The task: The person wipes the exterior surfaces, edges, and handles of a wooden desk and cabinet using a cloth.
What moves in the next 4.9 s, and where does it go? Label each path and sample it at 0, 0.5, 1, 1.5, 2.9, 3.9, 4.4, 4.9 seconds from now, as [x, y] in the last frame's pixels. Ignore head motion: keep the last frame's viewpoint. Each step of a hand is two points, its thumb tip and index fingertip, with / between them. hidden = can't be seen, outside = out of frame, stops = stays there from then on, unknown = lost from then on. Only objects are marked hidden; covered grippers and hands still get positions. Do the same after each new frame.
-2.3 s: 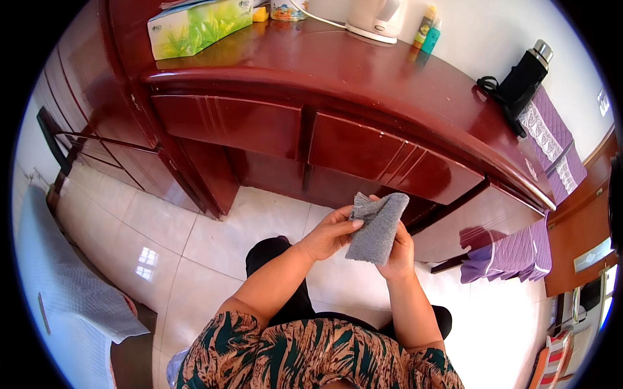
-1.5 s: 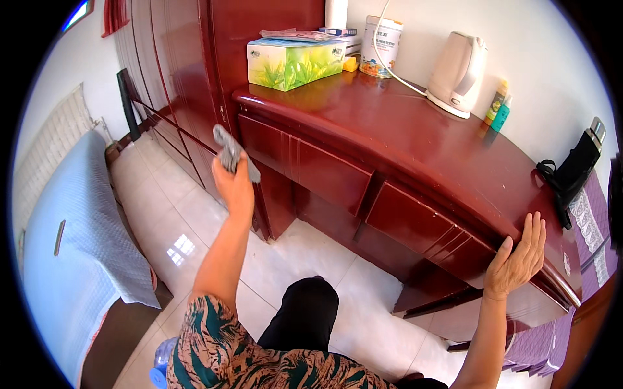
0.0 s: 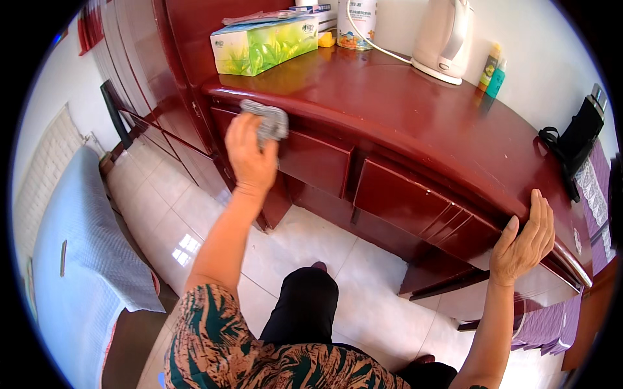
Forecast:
gray cleaning cloth: [267, 122] [259, 118] [385, 167] [502, 230] [495, 227] [362, 216] [435, 245] [345, 197]
left hand: [268, 134]/[260, 117] [261, 129]/[253, 113] [386, 190]/[388, 166] [489, 254]/[510, 237] [482, 244]/[501, 227] [360, 228]/[361, 209] [428, 251]/[438, 241] [362, 194]/[345, 180]
right hand: [518, 215]/[537, 191] [518, 213]/[537, 190] [515, 214]/[536, 191] [540, 238]/[544, 202] [407, 325]/[409, 317] [410, 334]/[412, 325] [414, 327]/[415, 319] [474, 342]/[478, 330]

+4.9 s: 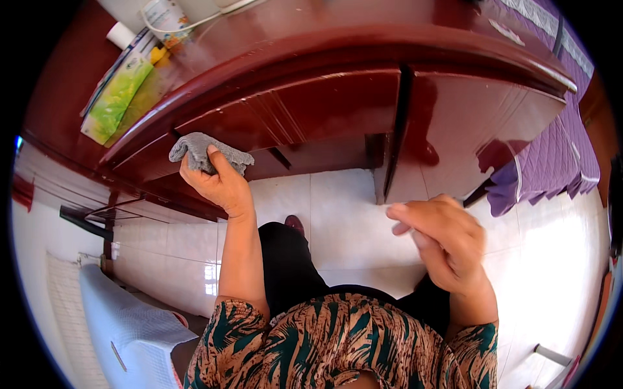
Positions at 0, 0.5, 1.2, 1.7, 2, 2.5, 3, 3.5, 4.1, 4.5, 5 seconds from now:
gray cleaning cloth: [209, 156] [361, 138] [365, 174] [378, 199] [383, 199] [544, 155] [426, 122] [557, 116] [497, 89] [465, 85] [554, 112]
left hand: [219, 144]/[203, 144] [355, 151]/[355, 132] [363, 180]/[357, 158] [355, 191]/[369, 169] [371, 186]/[372, 170] [353, 175]/[357, 173] [359, 182]/[363, 178] [370, 189]/[374, 185] [369, 194]/[374, 190] stops
right hand: [416, 229]/[404, 211] [504, 332]/[500, 317] [499, 261]/[523, 225] [397, 197]/[392, 173] [398, 194]/[395, 172] [535, 156]/[541, 153] [400, 153]/[418, 119] [546, 119]/[567, 113] [471, 101]/[488, 73] [440, 109]/[449, 68] [533, 119]/[561, 107]

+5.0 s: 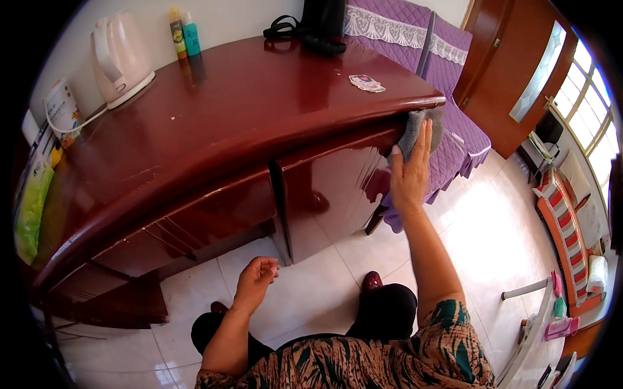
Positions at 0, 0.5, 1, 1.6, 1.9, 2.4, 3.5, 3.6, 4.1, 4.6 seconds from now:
gray cleaning cloth: [419, 132] [376, 195] [399, 170] [367, 180] [365, 213] [361, 228] [336, 246] [322, 253] [308, 252] [305, 245]
left hand: [274, 267]/[277, 262] [278, 265]/[280, 260] [282, 267]/[283, 261] [280, 271]/[281, 264] [283, 275]/[284, 266] [288, 280]/[288, 269] [296, 292]/[296, 276] stops
right hand: [399, 147]/[425, 124] [364, 201]/[384, 185] [383, 185]/[407, 163] [360, 210]/[375, 172] [351, 224]/[365, 202] [350, 221]/[346, 220] [323, 241]/[322, 243] [313, 257]/[309, 251] [320, 255]/[307, 246] [324, 243]/[321, 234]

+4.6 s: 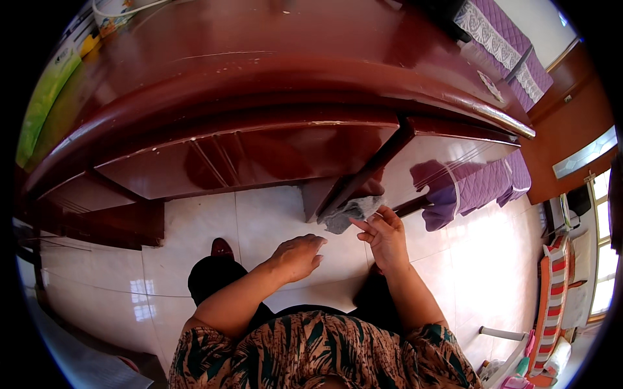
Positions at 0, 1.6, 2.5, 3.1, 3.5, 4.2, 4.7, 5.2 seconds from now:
gray cleaning cloth: [350, 213] [336, 209] [343, 205] [364, 190] [404, 193] [415, 165] [418, 197] [343, 219]
left hand: [319, 258]/[322, 241] [316, 264]/[318, 247] [312, 272]/[314, 255] [312, 264]/[313, 246] stops
right hand: [371, 218]/[370, 207] [338, 208]/[359, 204] [344, 201]/[365, 198] [366, 189]/[391, 187] [416, 185]/[425, 182] [403, 179]/[428, 160] [425, 195]/[437, 188] [353, 210]/[346, 207]

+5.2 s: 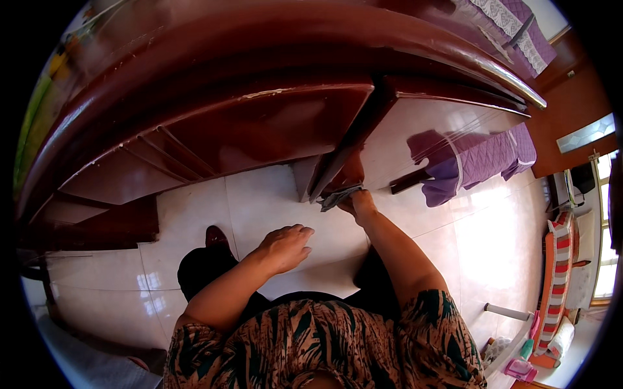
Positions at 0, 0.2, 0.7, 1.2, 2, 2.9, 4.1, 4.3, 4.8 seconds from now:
gray cleaning cloth: [339, 197] [327, 202] [361, 195] [326, 204] [316, 183] [313, 186] [301, 192] [300, 177] [329, 169]
left hand: [308, 250]/[309, 233] [306, 252]/[308, 234] [309, 253]/[311, 233] [311, 260]/[313, 241] [317, 216]/[311, 192] [322, 194]/[311, 184] [303, 197]/[298, 192] [308, 189]/[305, 177] [348, 194]/[328, 163]
right hand: [348, 187]/[341, 184] [334, 196]/[328, 190] [362, 188]/[366, 180] [329, 201]/[331, 190] [332, 191]/[325, 196] [319, 278]/[324, 265] [329, 273]/[325, 253] [330, 272]/[326, 251] [321, 266]/[311, 251]

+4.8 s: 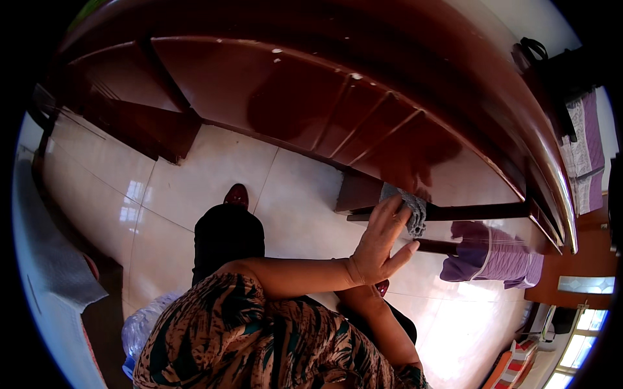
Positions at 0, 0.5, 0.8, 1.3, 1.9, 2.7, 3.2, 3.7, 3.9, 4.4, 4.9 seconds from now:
gray cleaning cloth: [406, 209] [343, 187] [341, 198] [402, 212] [339, 203] [334, 202] [348, 211] [337, 267] [338, 267] [423, 256] [420, 241]
left hand: [409, 239]/[408, 203] [363, 187]/[362, 175] [348, 206]/[344, 201] [404, 215]/[406, 196] [361, 191]/[358, 186] [341, 198]/[340, 199] [345, 204]/[349, 199] [334, 237]/[344, 238] [335, 259]/[337, 247] [312, 202]/[318, 193] [319, 218]/[325, 204]
right hand: [329, 280]/[328, 262] [334, 292]/[339, 271] [335, 291]/[341, 270] [334, 290]/[336, 272] [333, 293]/[338, 272] [326, 280]/[336, 269] [360, 252]/[374, 243] [356, 269]/[344, 250] [351, 275]/[346, 256] [422, 261]/[419, 255] [423, 237]/[423, 232]

